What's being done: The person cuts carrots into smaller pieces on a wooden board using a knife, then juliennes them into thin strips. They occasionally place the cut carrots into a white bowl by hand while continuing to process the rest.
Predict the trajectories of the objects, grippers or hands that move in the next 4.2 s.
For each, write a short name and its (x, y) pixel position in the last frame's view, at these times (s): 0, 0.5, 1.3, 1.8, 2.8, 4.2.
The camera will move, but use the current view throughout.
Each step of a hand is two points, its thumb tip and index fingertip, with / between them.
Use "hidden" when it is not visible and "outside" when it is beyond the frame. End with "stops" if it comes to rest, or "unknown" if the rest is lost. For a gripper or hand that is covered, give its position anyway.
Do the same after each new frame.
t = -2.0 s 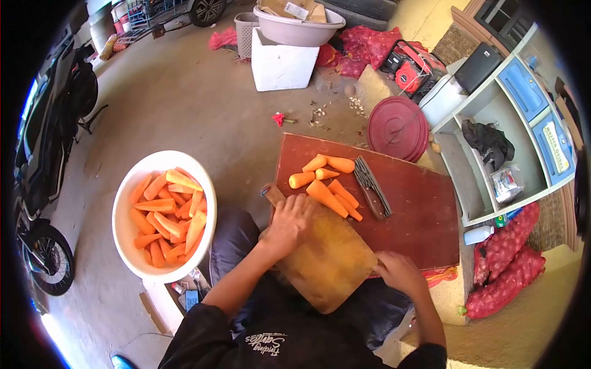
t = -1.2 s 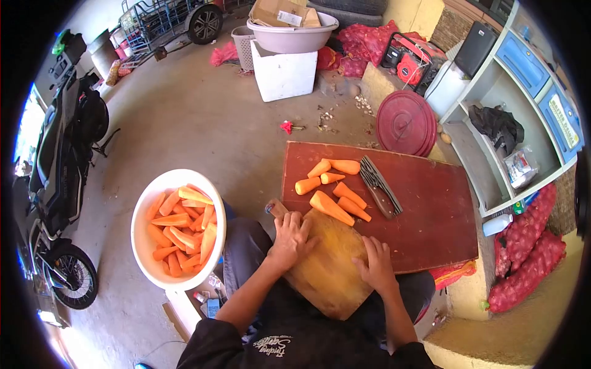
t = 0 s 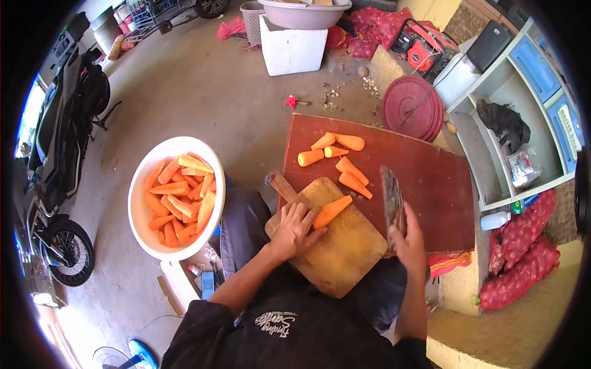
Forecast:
kitchen knife: (392, 201) (358, 235) (343, 231) (345, 232) (337, 223) (336, 215)
left hand: (321, 230)/(319, 208) (322, 231)/(324, 209) (323, 231)/(329, 213) (323, 229)/(332, 211) (323, 226)/(327, 207) (322, 226)/(320, 202)
right hand: (390, 229)/(399, 204) (356, 264)/(366, 237) (350, 261)/(356, 239) (349, 262)/(356, 241) (339, 246)/(345, 231) (341, 240)/(345, 230)

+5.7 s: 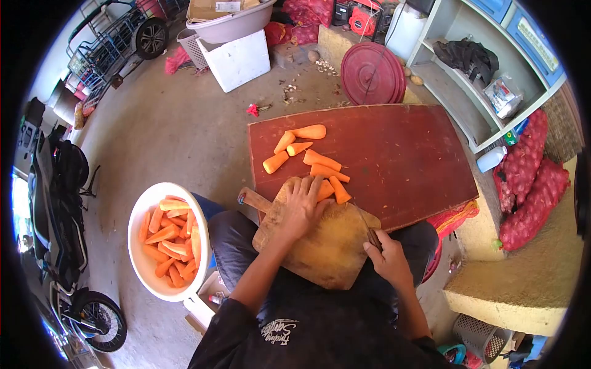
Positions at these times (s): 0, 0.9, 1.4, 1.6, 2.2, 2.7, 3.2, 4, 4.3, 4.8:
kitchen knife: (367, 228) (346, 227) (343, 230) (343, 229) (343, 235) (348, 235) (353, 234) (319, 239) (309, 230) (347, 223)
large peeled carrot: (324, 191) (330, 181) stops
stubby peeled carrot: (275, 161) (277, 160) (287, 181) (297, 197) (315, 180) (311, 176) stops
medium peeled carrot: (321, 161) (321, 161) (321, 161) (321, 161) (321, 161) (327, 159) (298, 192) (306, 219) (294, 224) (320, 205)
small carrot chunk: hidden hidden hidden hidden hidden hidden hidden hidden (315, 212) (336, 199)
left hand: (330, 201)/(319, 174) (280, 170)/(269, 150) (287, 193)/(279, 176) (294, 213)/(290, 192) (311, 175)/(307, 162) (310, 166)/(319, 152) (294, 211)/(289, 190) (299, 237)/(303, 223) (299, 237)/(300, 221) (318, 224)/(326, 204)
right hand: (367, 243)/(370, 236) (358, 250)/(362, 231) (353, 255)/(359, 246) (353, 255)/(360, 246) (353, 262)/(358, 247) (358, 260)/(361, 248) (362, 260)/(365, 249) (333, 267)/(334, 248) (320, 255)/(323, 241) (355, 249)/(357, 231)

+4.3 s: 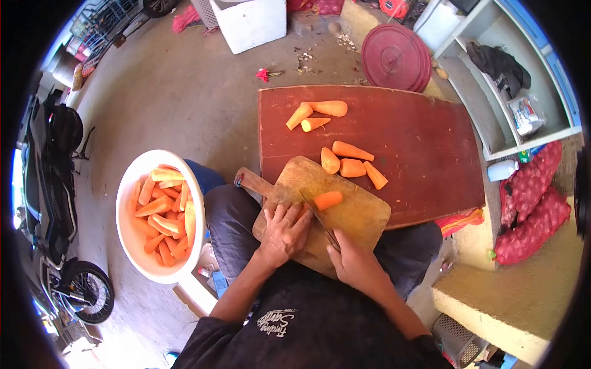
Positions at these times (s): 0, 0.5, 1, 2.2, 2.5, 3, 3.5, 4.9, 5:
kitchen knife: (320, 220) (363, 218) (394, 211) (339, 235) (335, 230) (327, 217) (374, 227) (369, 228) (368, 227)
medium peeled carrot: (304, 210) (334, 192) hidden (371, 178) stops
slender peeled carrot: (352, 151) (352, 151) (358, 144) (315, 200) (316, 201) (309, 205) hidden (349, 139) (349, 139)
small conical carrot: (314, 124) (314, 124) (314, 124) (314, 124) (314, 124) (314, 124) (314, 124) (312, 151) (315, 169)
small carrot chunk: (328, 199) (351, 187) (384, 191) stops
thin carrot tip: hidden hidden hidden hidden hidden (334, 194) (347, 187) (359, 178) (359, 178)
left hand: (306, 224)/(311, 208) (329, 213)/(342, 192) (362, 168)/(368, 152) (305, 220)/(313, 205) (302, 224)/(312, 206) (310, 221)/(314, 204) (336, 199)/(338, 183) (311, 158)/(315, 138) (309, 177)/(316, 157)
right hand: (330, 249)/(334, 233) (368, 248)/(372, 227) (396, 243)/(400, 226) (348, 264)/(350, 243) (346, 262)/(347, 242) (338, 244)/(338, 225) (378, 258)/(382, 239) (371, 259)/(375, 241) (370, 259)/(374, 242)

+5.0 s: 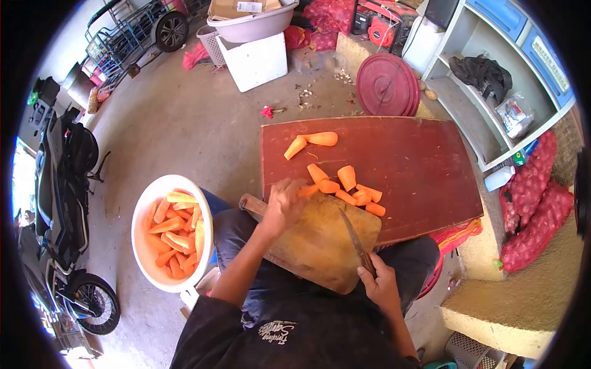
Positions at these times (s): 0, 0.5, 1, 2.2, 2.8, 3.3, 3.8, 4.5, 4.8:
kitchen knife: (356, 240) (355, 243) (353, 242) (352, 248) (325, 240) (311, 237) (296, 217) (360, 236) (354, 238)
small conical carrot: (307, 191) (325, 180) stops
short peeled carrot: (295, 147) (295, 147) (301, 156) (330, 188) stops
round-ended peeled carrot: (322, 138) (322, 138) (322, 138) (317, 139) (299, 214) (299, 213) (304, 208) (345, 183) (346, 180)
left hand: (303, 198)/(307, 181) (329, 183)/(325, 158) (293, 167)/(294, 151) (308, 147)/(306, 138) (293, 231)/(291, 216) (291, 230)/(291, 218) (293, 231)/(292, 213) (334, 187)/(340, 166) (287, 207)/(289, 191)
right hand: (359, 268)/(363, 253) (358, 270)/(363, 254) (357, 270)/(361, 254) (354, 272)/(359, 256) (336, 270)/(338, 253) (321, 262)/(324, 245) (303, 235)/(308, 229) (364, 267)/(366, 251) (358, 267)/(361, 251)

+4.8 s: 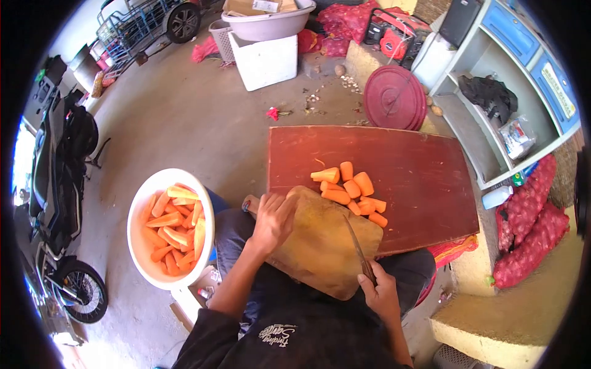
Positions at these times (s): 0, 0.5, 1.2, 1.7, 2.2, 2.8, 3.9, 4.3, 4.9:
kitchen knife: (358, 247) (324, 231) (329, 238) (328, 238) (326, 237) (327, 238) (357, 249) (349, 246) (350, 248)
blunt peeled carrot: hidden hidden hidden hidden hidden (167, 256) (317, 215) stops
left hand: (293, 211)/(296, 196) (237, 289)/(234, 288) (174, 220)/(164, 205) (162, 210)/(161, 196) (174, 268)/(167, 258) (170, 262)/(164, 255) (312, 229)/(312, 213) (312, 233)/(307, 213) (316, 227)/(308, 201)
right hand: (360, 276)/(363, 260) (337, 263)/(337, 240) (336, 274)/(337, 250) (336, 271)/(337, 249) (337, 271)/(338, 249) (337, 271)/(338, 249) (362, 275)/(364, 259) (353, 274)/(357, 258) (353, 276)/(356, 260)

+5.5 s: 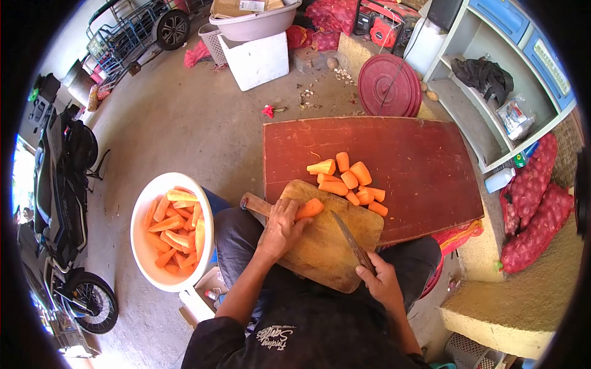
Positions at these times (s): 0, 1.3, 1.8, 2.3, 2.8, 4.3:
kitchen knife: (353, 242) (345, 240) (344, 249) (344, 246) (341, 244) (338, 248)
blunt peeled carrot: (309, 208) (302, 173) stops
thin tapered carrot: hidden (158, 259) (164, 257) (153, 247) (171, 241) (313, 243)
left hand: (308, 220)/(302, 203) (221, 266)/(211, 270) (176, 268)/(179, 264) (155, 255)/(157, 247) (160, 243)/(161, 235) (313, 237)/(309, 224)
right hand: (357, 269)/(359, 253) (356, 267)/(355, 253) (353, 272)/(352, 254) (355, 268)/(355, 253) (354, 268)/(352, 251) (349, 269)/(348, 261)

